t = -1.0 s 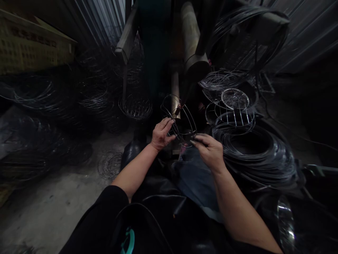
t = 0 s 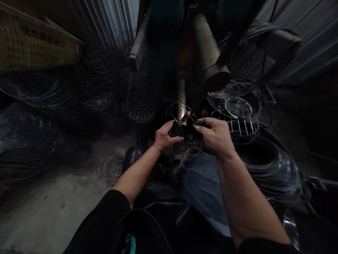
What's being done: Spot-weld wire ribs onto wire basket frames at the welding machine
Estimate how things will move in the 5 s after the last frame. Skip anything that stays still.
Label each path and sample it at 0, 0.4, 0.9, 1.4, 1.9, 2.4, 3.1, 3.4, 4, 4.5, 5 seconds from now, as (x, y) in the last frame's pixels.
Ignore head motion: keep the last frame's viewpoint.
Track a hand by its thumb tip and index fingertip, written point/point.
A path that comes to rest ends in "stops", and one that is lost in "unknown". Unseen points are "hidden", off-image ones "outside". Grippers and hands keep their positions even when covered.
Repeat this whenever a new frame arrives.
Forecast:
round wire basket frame: (184, 128) (184, 128) (185, 129) (184, 137) (180, 139) (179, 130) (185, 129) (187, 128) (182, 128) (185, 132) (181, 129)
left hand: (183, 138)/(176, 121) (183, 138)/(176, 121) (184, 140)/(177, 122) (182, 143)/(175, 126) (177, 142)/(171, 135) (178, 140)/(168, 127) (184, 133)/(176, 124) (184, 130)/(178, 122) (175, 128)/(174, 130) (173, 125)/(173, 130) (175, 129)/(172, 129)
right hand: (195, 126)/(192, 127) (195, 127)/(191, 128) (203, 141)/(204, 137) (206, 154)/(201, 147) (203, 153)/(199, 147) (199, 147)/(197, 145) (203, 135)/(200, 135) (201, 130)/(200, 130) (204, 136)/(204, 133) (195, 131)/(195, 125) (199, 141)/(199, 131)

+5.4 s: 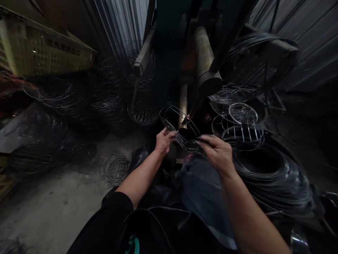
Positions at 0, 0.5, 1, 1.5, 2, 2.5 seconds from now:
round wire basket frame: (180, 128) (183, 129) (185, 130) (186, 133) (188, 134) (189, 134)
left hand: (176, 132)/(172, 128) (180, 131)/(177, 131) (181, 130)/(178, 130) (181, 133)/(179, 134) (182, 132)/(178, 136) (182, 133)/(179, 137)
right hand: (198, 142)/(197, 140) (199, 138)/(199, 138) (200, 138)/(200, 137) (202, 140)/(205, 136) (210, 147)/(214, 143) (211, 155)/(216, 149)

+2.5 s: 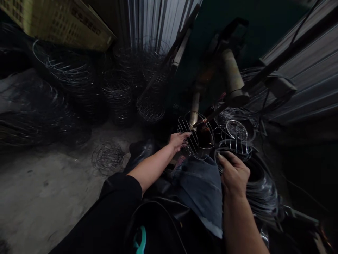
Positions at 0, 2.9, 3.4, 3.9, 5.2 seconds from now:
round wire basket frame: (196, 136) hidden hidden (239, 138) (239, 138)
round wire basket frame: (108, 157) (108, 157) (106, 153) (176, 156) (182, 163)
left hand: (193, 133)/(188, 136) (125, 169)/(120, 161) (107, 149)/(108, 147) (167, 156)/(170, 154) (210, 170)/(205, 158)

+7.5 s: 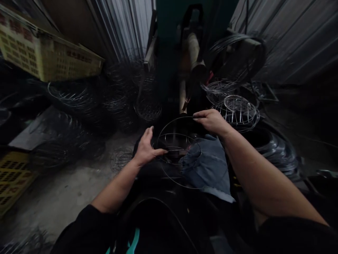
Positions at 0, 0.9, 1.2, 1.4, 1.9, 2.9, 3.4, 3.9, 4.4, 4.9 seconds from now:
round wire basket frame: (176, 150) (183, 129) (185, 125) (185, 122) (184, 117) (185, 114) (187, 120) (184, 118) (186, 117) (188, 120)
thin wire ring: (187, 152) (183, 118) (185, 115) (186, 113) (185, 108) (186, 106) (190, 112) (187, 112) (187, 111) (189, 114)
left hand: (164, 151)/(156, 129) (168, 125)/(174, 118) (171, 122)/(176, 116) (171, 120)/(176, 114) (172, 115)/(176, 109) (174, 113)/(173, 104) (186, 130)/(181, 116) (183, 127)/(183, 117) (182, 126)/(182, 116) (184, 129)/(182, 118)
right hand: (194, 121)/(190, 118) (199, 117)/(199, 116) (201, 114)/(202, 114) (200, 113)/(203, 114) (200, 108)/(202, 109) (201, 106)/(203, 106) (203, 119)/(204, 118) (192, 116)/(190, 117) (193, 113)/(191, 114) (197, 126)/(198, 124)

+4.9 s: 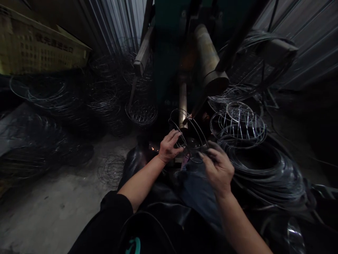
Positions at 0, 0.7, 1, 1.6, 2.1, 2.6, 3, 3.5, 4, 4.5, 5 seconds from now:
round wire basket frame: (188, 135) (186, 131) (186, 132) (185, 131) (188, 131) (183, 131) (184, 129) (184, 132) (184, 129) (187, 132) (189, 133)
thin wire ring: (191, 131) (189, 127) (189, 129) (188, 127) (191, 128) (186, 126) (187, 125) (187, 128) (187, 126) (190, 128) (192, 129)
left hand: (184, 146)/(181, 133) (186, 140)/(177, 125) (187, 142)/(179, 128) (183, 134)/(178, 126) (185, 134)/(180, 128) (176, 130)/(175, 131) (178, 127)/(176, 130) (176, 130)/(178, 134) (175, 127)/(180, 133) (175, 127)/(182, 136) (188, 147)/(184, 132)
right hand: (202, 151)/(203, 148) (196, 127)/(193, 129) (199, 136)/(199, 133) (199, 132)/(196, 132) (205, 140)/(206, 137) (200, 134)/(197, 134) (198, 128)/(197, 129) (205, 146)/(203, 145) (202, 132)/(200, 134) (202, 135)/(200, 134) (209, 150)/(207, 149)

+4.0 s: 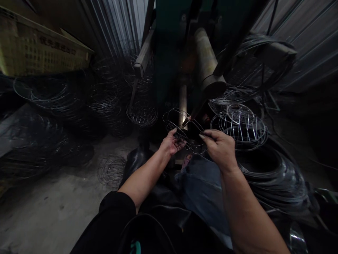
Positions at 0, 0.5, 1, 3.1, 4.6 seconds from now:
round wire basket frame: (184, 131) (187, 133) (189, 134) (181, 140) (178, 181)
thin wire ring: (187, 128) (191, 130) (193, 131) (186, 138) (192, 185)
left hand: (176, 128)/(180, 135) (176, 129)/(182, 138) (188, 149)/(185, 134) (181, 146)/(174, 136) (182, 185)/(180, 174)
right hand: (203, 135)/(200, 136) (202, 137)/(200, 136) (209, 153)/(207, 152) (193, 148)/(194, 146) (205, 202)/(201, 201)

